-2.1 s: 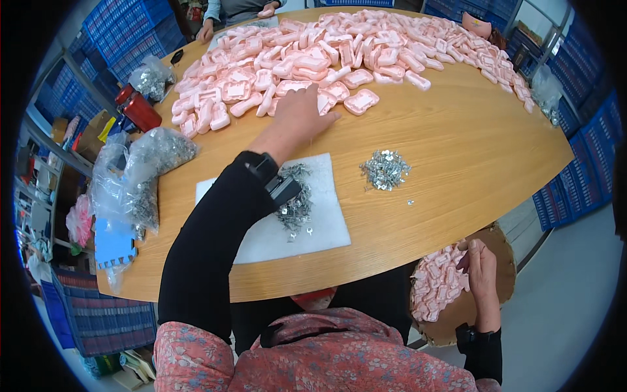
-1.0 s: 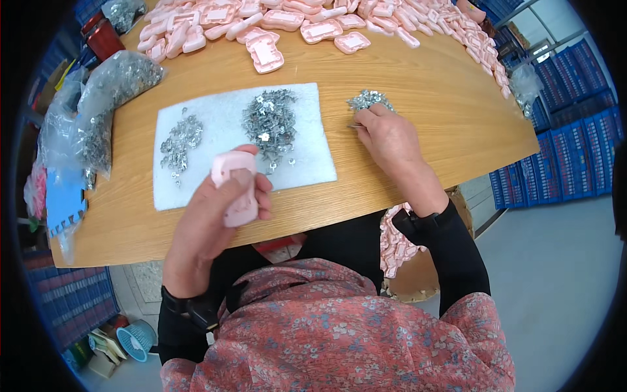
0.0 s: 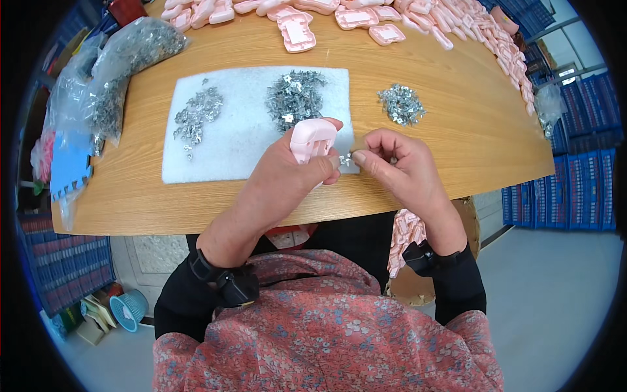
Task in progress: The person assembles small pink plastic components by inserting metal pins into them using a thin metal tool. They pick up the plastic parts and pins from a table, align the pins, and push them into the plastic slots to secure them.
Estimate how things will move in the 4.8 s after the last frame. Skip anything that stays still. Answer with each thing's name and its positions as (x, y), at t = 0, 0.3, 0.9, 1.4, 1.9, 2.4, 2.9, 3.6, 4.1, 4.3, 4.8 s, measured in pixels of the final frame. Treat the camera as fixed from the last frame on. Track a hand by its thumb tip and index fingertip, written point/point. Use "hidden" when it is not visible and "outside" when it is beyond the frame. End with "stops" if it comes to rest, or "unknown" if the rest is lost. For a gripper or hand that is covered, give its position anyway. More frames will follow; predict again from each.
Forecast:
pink plastic battery casing: (313, 143) (310, 168) (291, 134) (309, 196) (309, 180) (310, 181) (316, 185) (321, 186) (321, 184) (297, 174) (291, 172)
thin metal tool: (390, 170) (396, 156) (378, 163) (372, 166) (365, 169) (355, 177) (346, 186) (384, 155) (394, 152) (382, 158) (362, 179)
wide metal battery contact: (346, 159) (351, 157) (327, 184) (331, 220) (322, 158) (318, 158) (324, 164) hidden hidden hidden hidden
left hand: (338, 159)/(339, 131) (311, 135)/(341, 138) (244, 100)/(299, 89) (323, 162)/(336, 160) (302, 145)/(336, 148) (299, 149)/(329, 149) (303, 153)/(330, 152) (314, 167)/(327, 150) (308, 163)/(322, 146) (301, 153)/(327, 152) (295, 150)/(320, 153)
right hand: (359, 157)/(363, 156) (363, 157)/(364, 156) (337, 182)/(334, 181) (346, 212)/(347, 208) (335, 165)/(339, 160) (329, 164)/(340, 161) (335, 174)/(341, 170) (339, 166)/(343, 157) (342, 158)/(342, 148) (337, 161)/(338, 149) (328, 170)/(327, 159)

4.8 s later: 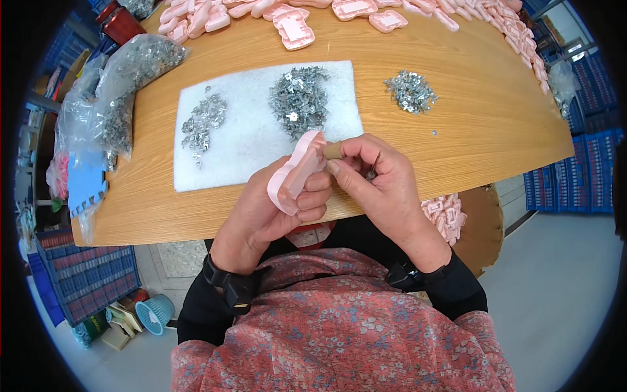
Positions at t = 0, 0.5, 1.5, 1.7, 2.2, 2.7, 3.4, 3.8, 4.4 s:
pink plastic battery casing: (297, 171) (320, 154) (271, 173) (278, 152) (284, 152) (293, 173) (303, 178) (310, 190) (320, 193)
thin metal tool: (371, 173) (367, 163) (358, 143) (364, 150) (356, 142) (345, 156) hidden hidden hidden
small metal contact pin: hidden hidden (320, 141) (311, 149) (312, 158) (297, 148) hidden hidden hidden
left hand: (299, 149)/(326, 150) (304, 138)/(326, 128) (280, 155)/(298, 138) (299, 157)/(295, 116) (306, 156)/(300, 118) (265, 134)/(315, 133) (282, 140)/(322, 137) (287, 146)/(332, 148) (310, 175)/(320, 149)
right hand: (335, 166)/(334, 156) (321, 198)/(329, 167) (329, 144)/(334, 138) (321, 154)/(329, 146) (323, 156)/(326, 155) (310, 154)/(314, 143) (313, 155)/(310, 139) (314, 159)/(309, 153) (323, 165)/(325, 158)

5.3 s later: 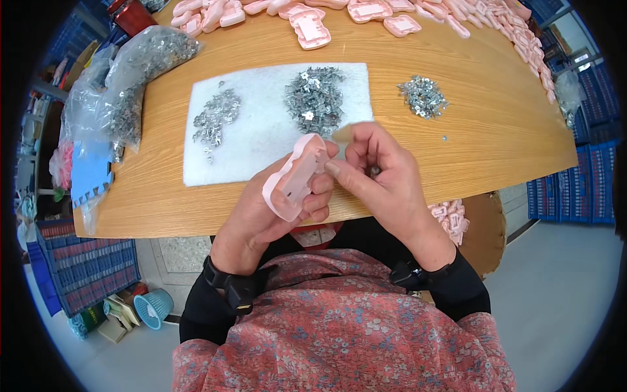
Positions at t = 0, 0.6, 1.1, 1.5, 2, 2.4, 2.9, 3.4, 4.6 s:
pink plastic battery casing: (295, 177) (276, 185) (239, 191) (278, 166) (284, 155) (291, 155) (304, 175) (297, 179) (247, 193)
thin metal tool: (374, 171) (363, 165) (355, 161) (348, 157) (364, 160) (377, 162) (380, 147) (390, 146) hidden
small metal contact pin: hidden hidden (313, 154) (313, 153) (318, 146) (321, 154) (336, 164) (351, 142) (236, 128)
left hand: (297, 150)/(330, 151) (273, 155)/(308, 149) (226, 169)/(246, 147) (294, 155)/(289, 126) (308, 146)/(301, 113) (315, 161)/(308, 125) (308, 153)/(324, 139) (280, 145)/(315, 145) (224, 162)/(261, 154)
right hand: (332, 166)/(339, 152) (370, 147)/(373, 137) (321, 158)/(321, 149) (327, 157)/(332, 153) (338, 169)/(334, 156) (341, 161)/(346, 151) (343, 160)/(344, 158) (356, 146)/(361, 142) (247, 115)/(250, 113)

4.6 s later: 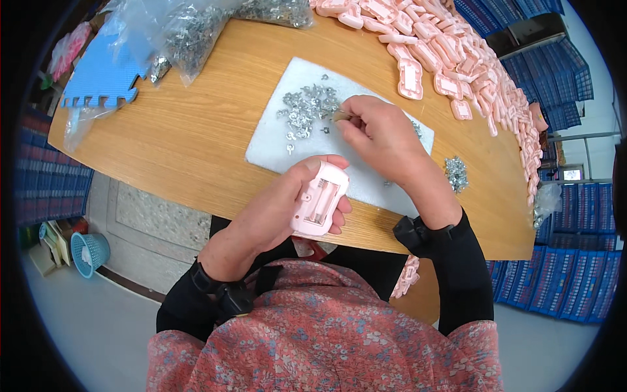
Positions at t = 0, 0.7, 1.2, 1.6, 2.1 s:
pink plastic battery casing: (319, 199) (318, 192) (323, 192) (325, 189) (322, 174)
thin metal tool: hidden (366, 131) (376, 152) (378, 162) (388, 167)
small metal contact pin: (325, 129) (341, 147) (353, 161) (354, 170) (355, 181)
left hand: (314, 160)/(346, 168) (305, 154)/(343, 158) (316, 158)/(349, 167) (344, 188)/(346, 161) (348, 181)/(342, 141)
right hand: (347, 125)/(345, 123) (357, 145)/(359, 138) (366, 169)/(371, 163) (372, 180)/(376, 169) (365, 185)/(371, 184)

